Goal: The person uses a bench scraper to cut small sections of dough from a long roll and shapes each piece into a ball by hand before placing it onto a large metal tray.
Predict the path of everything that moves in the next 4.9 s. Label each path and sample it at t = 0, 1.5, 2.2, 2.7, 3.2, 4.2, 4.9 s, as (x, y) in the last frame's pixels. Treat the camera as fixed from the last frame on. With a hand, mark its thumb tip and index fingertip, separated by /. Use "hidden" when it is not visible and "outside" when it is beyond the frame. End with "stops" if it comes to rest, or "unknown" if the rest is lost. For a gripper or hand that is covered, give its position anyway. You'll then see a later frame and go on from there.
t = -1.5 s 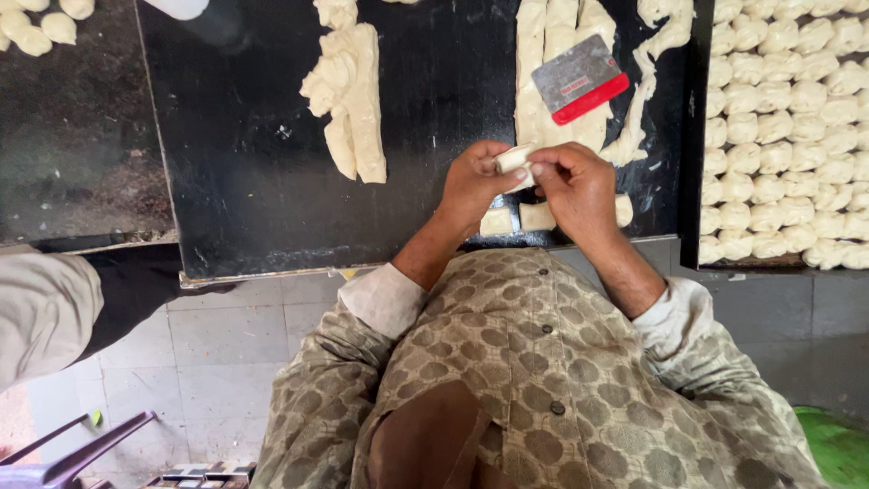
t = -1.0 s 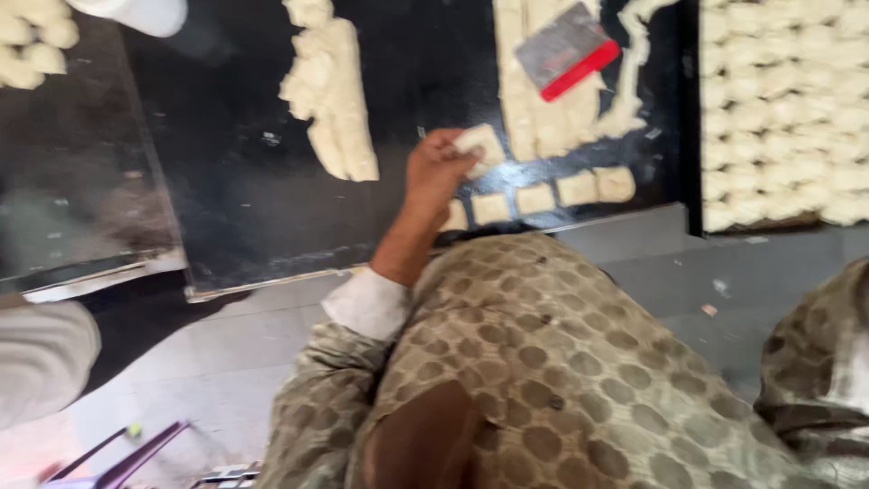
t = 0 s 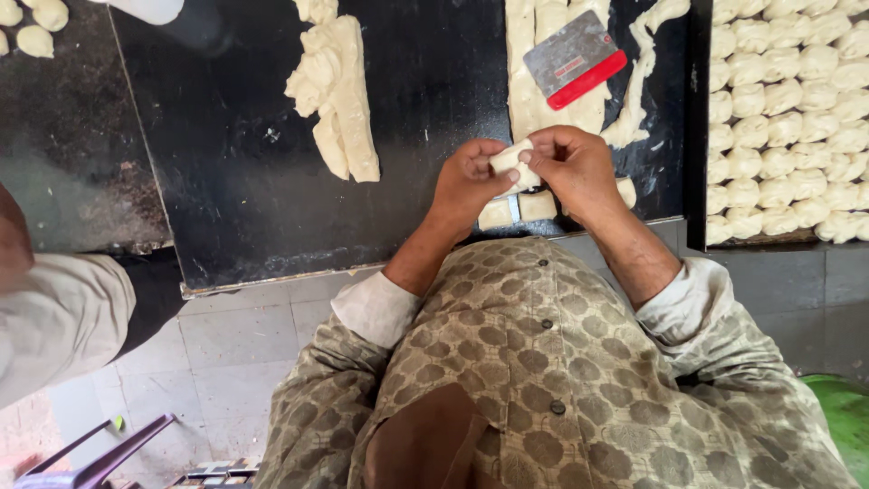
small dough piece: (515, 164) (492, 169) (509, 165) (743, 96) outside hidden hidden
small dough piece: (464, 219) (464, 219) (464, 219) (464, 219) (455, 216) (474, 164) (495, 124)
left hand: (515, 174)/(510, 151) (500, 184)/(486, 132) (499, 165)/(502, 150) (468, 176)/(468, 163) (455, 221)/(440, 212) (475, 170)/(464, 152) (490, 128)/(493, 110)
right hand: (522, 153)/(522, 142) (531, 161)/(526, 143) (517, 191)/(512, 180) (723, 108)/(778, 80) outside (505, 164)/(489, 154) (507, 157)/(505, 126)

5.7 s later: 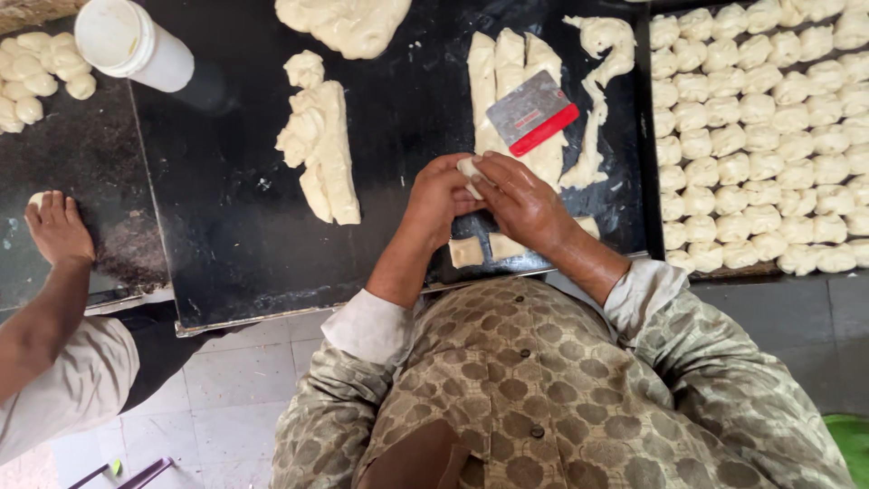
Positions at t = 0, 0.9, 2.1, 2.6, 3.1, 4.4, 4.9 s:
small dough piece: (466, 251) (466, 251) (498, 196) (500, 192) (507, 201) (509, 194) hidden
left hand: (469, 174)/(474, 158) (455, 229)/(441, 212) (493, 204)/(499, 182) (492, 192)/(494, 181) (508, 217)/(502, 179) (504, 188)/(514, 174) (466, 217)/(459, 207)
right hand: (480, 202)/(476, 179) outside (508, 211)/(512, 197) (505, 211)/(505, 199) (511, 201)/(519, 197) (523, 189)/(524, 172) outside

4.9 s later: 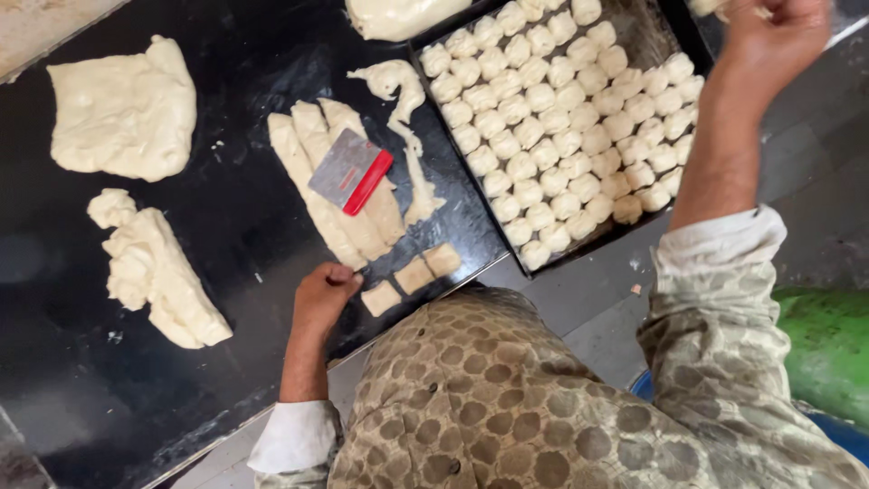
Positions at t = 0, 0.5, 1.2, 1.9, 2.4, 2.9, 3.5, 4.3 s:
small dough piece: (380, 297) (373, 287) (341, 261) (327, 259) (416, 210) hidden hidden hidden
small dough piece: (413, 276) (413, 276) (413, 276) (413, 276) (413, 276) (413, 276) (394, 273) (337, 273)
left hand: (357, 279)/(349, 272) (380, 289)/(365, 286) (369, 247)/(369, 226) (364, 245)/(364, 231) (353, 250)/(356, 240) (347, 257)/(346, 247) (362, 254)/(359, 247) (374, 259)/(370, 242)
right hand: outside/(732, 13) (616, 73)/(611, 78) (377, 263)/(363, 260) (365, 271)/(358, 255) (434, 213)/(437, 192) unknown

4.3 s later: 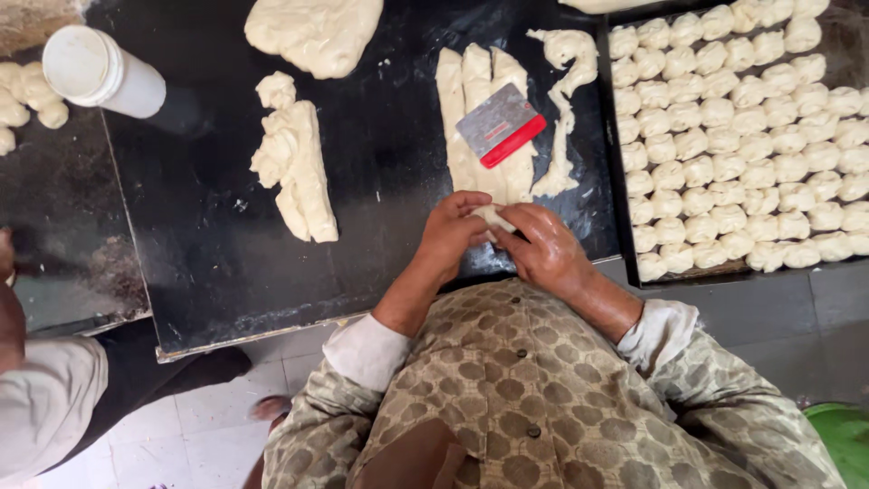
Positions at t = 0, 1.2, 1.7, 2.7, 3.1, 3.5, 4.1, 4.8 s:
small dough piece: (492, 217) (495, 213) (529, 196) hidden hidden hidden hidden hidden
small dough piece: (571, 237) (571, 237) (571, 237) (571, 237) (571, 237) (548, 238) (497, 223) (511, 210)
left hand: (489, 220)/(489, 203) (498, 232)/(496, 201) (498, 203)/(505, 187) (464, 203)/(466, 192) (474, 200)/(476, 187) (513, 232)/(509, 210) (498, 225)/(497, 207) (510, 222)/(514, 200)
right hand: (498, 247)/(495, 227) (551, 188)/(551, 180) (520, 226)/(513, 209) unknown

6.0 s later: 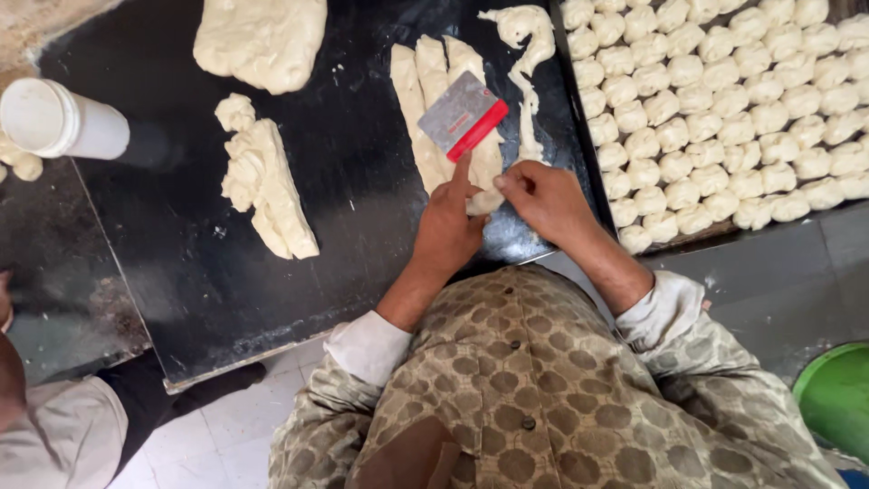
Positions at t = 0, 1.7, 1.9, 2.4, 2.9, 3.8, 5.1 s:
bench scraper with red handle: (462, 117) (462, 117) (471, 110) (503, 75) stops
long dough strip: (414, 122) (414, 122) (414, 122) (405, 125) (385, 128) (516, 204) (563, 115)
left hand: (486, 220)/(474, 161) (430, 184)/(424, 170) (431, 184)/(425, 171) (445, 192)/(428, 185) (442, 162)/(399, 147) (489, 230)/(479, 219) (464, 200)/(454, 195)
right hand: (507, 181)/(509, 183) (571, 82)/(576, 78) (485, 111)/(507, 105) (435, 44)/(432, 16) (387, 107)/(382, 76) (610, 171)/(605, 156) (502, 204)/(483, 187)

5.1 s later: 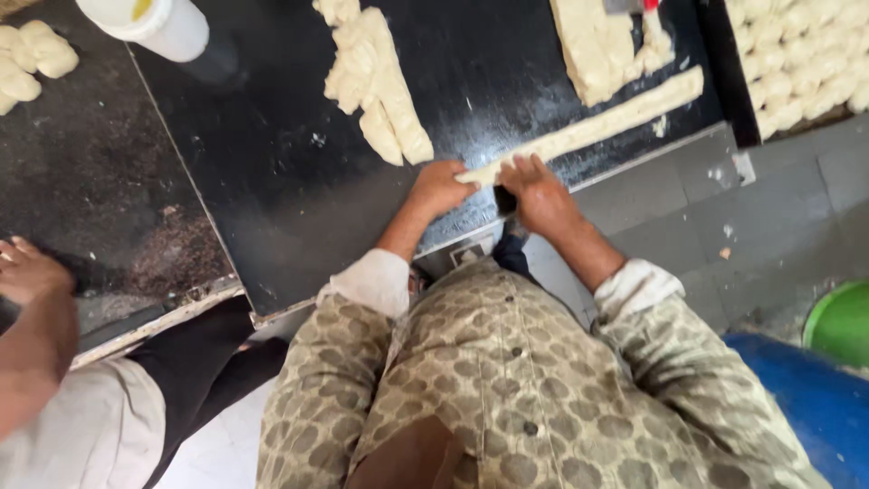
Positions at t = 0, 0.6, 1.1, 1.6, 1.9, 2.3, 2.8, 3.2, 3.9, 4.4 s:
bench scraper with red handle: (630, 5) (630, 5) (581, 3) (596, 17) (595, 3) (581, 5) (416, 158) (408, 206) (504, 170) (585, 160)
long dough strip: (587, 132) (555, 158) (416, 204) stops
left hand: (480, 185)/(470, 178) (423, 182)/(414, 183) (374, 215)/(368, 218) (368, 204)/(361, 208) (371, 207)/(364, 208) (378, 195)/(369, 197) (397, 184)/(389, 186) stops
right hand: (519, 192)/(500, 174) (464, 226)/(431, 210) outside (574, 3)/outside (575, 8)/outside (568, 6)/outside (472, 144)/(473, 108) (458, 190)/(446, 142) (530, 166)/(527, 126) (596, 147)/(598, 110)

